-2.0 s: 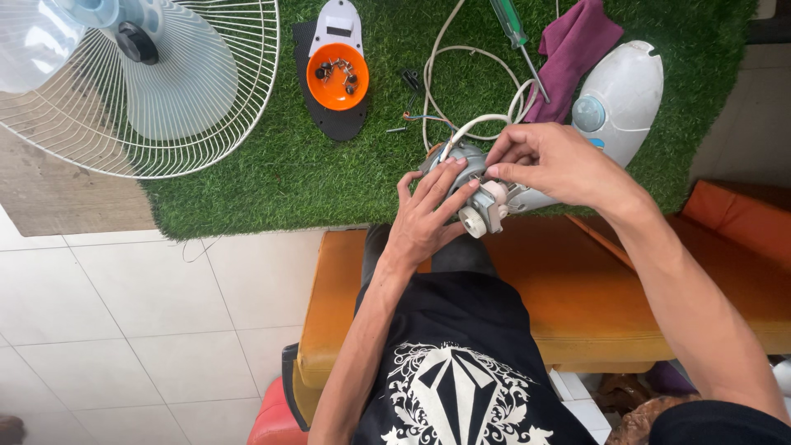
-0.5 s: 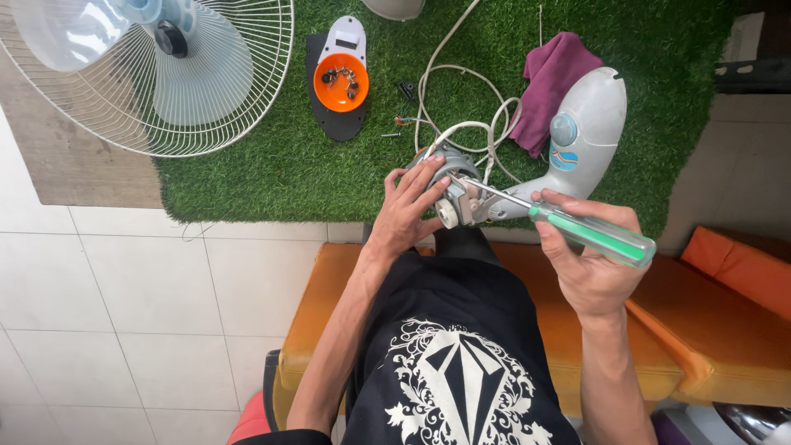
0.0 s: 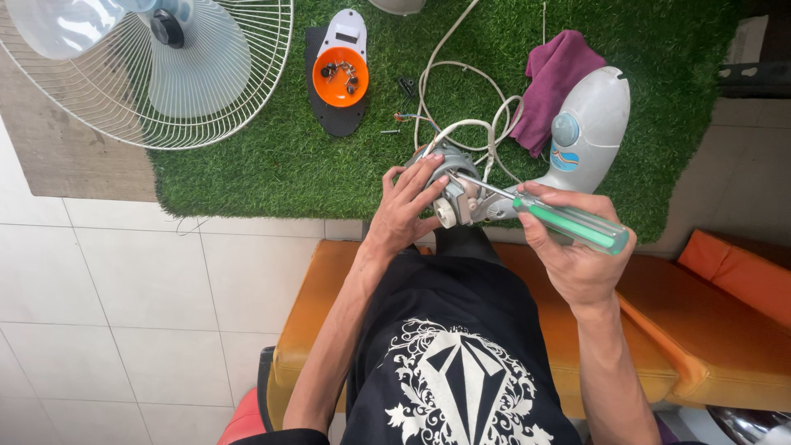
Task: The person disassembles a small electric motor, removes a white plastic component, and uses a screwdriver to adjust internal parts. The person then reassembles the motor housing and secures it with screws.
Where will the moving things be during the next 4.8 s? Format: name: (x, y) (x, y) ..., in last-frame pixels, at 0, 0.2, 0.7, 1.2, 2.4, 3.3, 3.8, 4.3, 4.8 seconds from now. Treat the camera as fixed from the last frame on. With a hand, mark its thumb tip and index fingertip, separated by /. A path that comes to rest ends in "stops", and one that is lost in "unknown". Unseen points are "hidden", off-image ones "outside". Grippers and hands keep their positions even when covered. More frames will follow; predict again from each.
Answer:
green-handled screwdriver: (541, 211) (543, 211) (546, 206) (549, 182) (545, 188) (542, 174) (526, 207) stops
right hand: (524, 215)/(545, 194) (526, 214)/(548, 193) (521, 210)/(544, 189) (561, 185)/(562, 154) (553, 172)/(557, 175) (553, 149)/(557, 167) (549, 203)/(535, 207) (561, 218)/(538, 218) (540, 221)/(558, 188)

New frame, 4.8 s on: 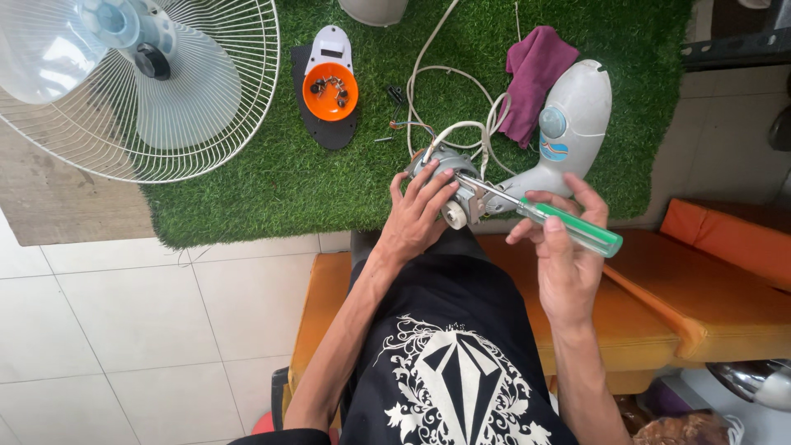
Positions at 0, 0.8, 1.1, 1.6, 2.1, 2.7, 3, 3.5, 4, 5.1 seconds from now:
green-handled screwdriver: (540, 213) (538, 189) (526, 180) (535, 180) (539, 177) (544, 167) (542, 178) (536, 178) (535, 180) (538, 198)
left hand: (449, 217)/(455, 185) (453, 212)/(458, 171) (451, 213)/(456, 166) (450, 210)/(457, 158) (451, 215)/(460, 158) (451, 217)/(457, 153) (449, 219)/(460, 162) (450, 216)/(462, 161) (446, 218)/(460, 167) (448, 213)/(461, 157)
right hand: (553, 219)/(565, 186) (562, 200)/(542, 177) (519, 183)/(554, 160) (541, 181)/(540, 159) (521, 160)/(549, 167) (538, 164)/(542, 154) (520, 144)/(545, 165) (532, 183)/(555, 167) (528, 181)/(550, 151) (534, 205)/(539, 182)

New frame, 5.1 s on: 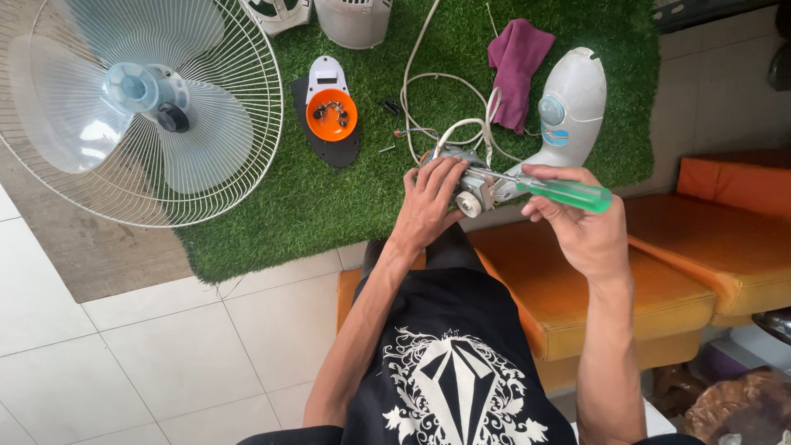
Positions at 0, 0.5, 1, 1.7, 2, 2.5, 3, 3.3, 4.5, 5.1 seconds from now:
green-handled screwdriver: (541, 188) (542, 190) (536, 207) (547, 202) (548, 197) (549, 198) (544, 201) (539, 196) (545, 191) (546, 205)
white plastic fan neck housing: (570, 119) (581, 125) (583, 125) (579, 130) (585, 135) (586, 136) (586, 136) (586, 131) (590, 139) (603, 159)
right hand: (538, 194)/(540, 172) (522, 173)/(550, 183) (537, 222)/(557, 190) (557, 217)/(593, 196) (561, 207)/(584, 200) (568, 214)/(584, 196) (560, 224)/(590, 200) (565, 204)/(591, 206) (560, 202)/(591, 188) (558, 217)/(592, 210)

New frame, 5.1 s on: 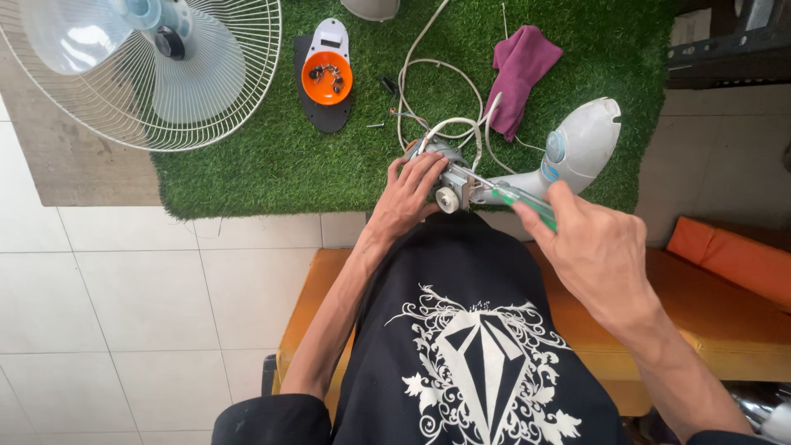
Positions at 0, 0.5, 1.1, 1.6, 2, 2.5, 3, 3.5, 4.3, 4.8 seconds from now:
green-handled screwdriver: (510, 197) (517, 189) (520, 182) (521, 179) (526, 177) (528, 183) (532, 180) (532, 181) (529, 179) (531, 167)
white plastic fan neck housing: (571, 155) (575, 162) (577, 164) (576, 165) (577, 163) (581, 161) (581, 160) (583, 164) (581, 150) (580, 128)
left hand: (440, 207)/(444, 158) (444, 207)/(447, 156) (448, 205)/(449, 155) (446, 202)/(449, 154) (446, 204)/(451, 155) (446, 206)/(451, 157) (449, 205)/(451, 156) (448, 204)/(453, 158) (447, 199)/(449, 161) (445, 191)/(467, 173)
right hand: (519, 210)/(553, 209) (537, 217)/(554, 196) (537, 187)/(559, 187) (543, 203)/(556, 177) (543, 183)/(569, 178) (542, 207)/(570, 174) (550, 195)/(581, 181) (553, 193)/(575, 194) (548, 189)/(570, 184) (561, 167)/(579, 169)

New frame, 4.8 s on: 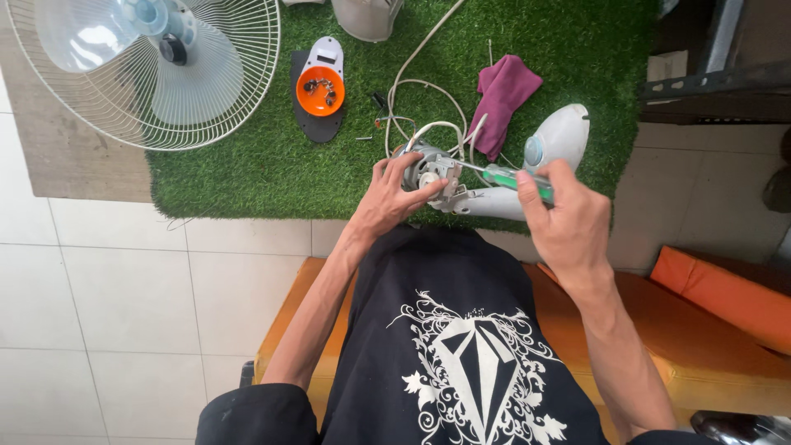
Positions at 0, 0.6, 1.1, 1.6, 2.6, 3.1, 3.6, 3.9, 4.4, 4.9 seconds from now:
green-handled screwdriver: (499, 176) (455, 99) (407, 88) stops
metal fan motor with white gearbox: (430, 174) (396, 145) (384, 135) (384, 135) (390, 142) (388, 145) (393, 147) (392, 139) stops
white plastic fan neck housing: (551, 148) (526, 139) (524, 114) stops
left hand: (423, 201)/(443, 183) (389, 171)/(380, 135) (384, 169)/(370, 116) (376, 159)/(364, 112) (371, 138)/(395, 123) (374, 140)/(396, 127) (363, 159)/(365, 93) (391, 174)/(382, 115) (394, 173)/(387, 112) (392, 169)/(387, 111)
right hand: (523, 173)/(541, 177) (462, 118)/(477, 105) (402, 163)/(405, 120) (391, 169)/(407, 110) (392, 175)/(401, 119) (392, 179)/(400, 121) (395, 181)/(404, 120) (397, 176)/(401, 113) (344, 76)/(340, 64) (322, 83)/(322, 73)

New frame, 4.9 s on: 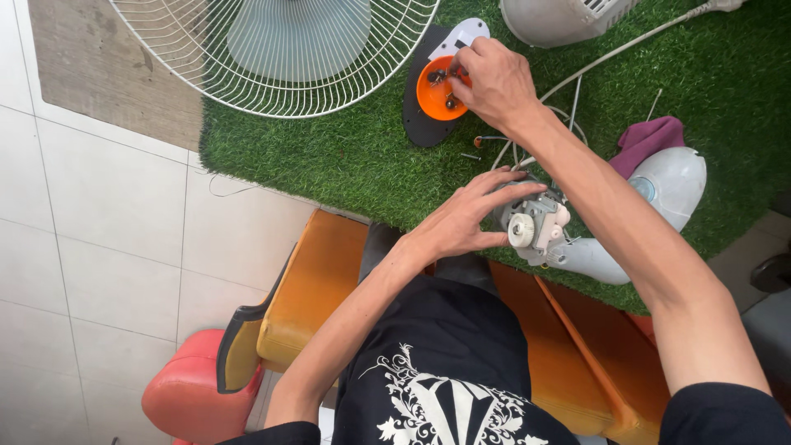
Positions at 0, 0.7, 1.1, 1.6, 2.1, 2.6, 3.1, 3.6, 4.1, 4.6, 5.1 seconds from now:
right hand: (454, 81)/(460, 70) (456, 97)/(454, 83) (448, 98)/(458, 82) (450, 85)/(457, 80) (444, 94)/(452, 83) (472, 90)/(469, 76) (461, 100)/(467, 83) (457, 100)/(464, 83) (459, 107)/(457, 86) (446, 75)/(452, 64) (445, 74)/(453, 66)

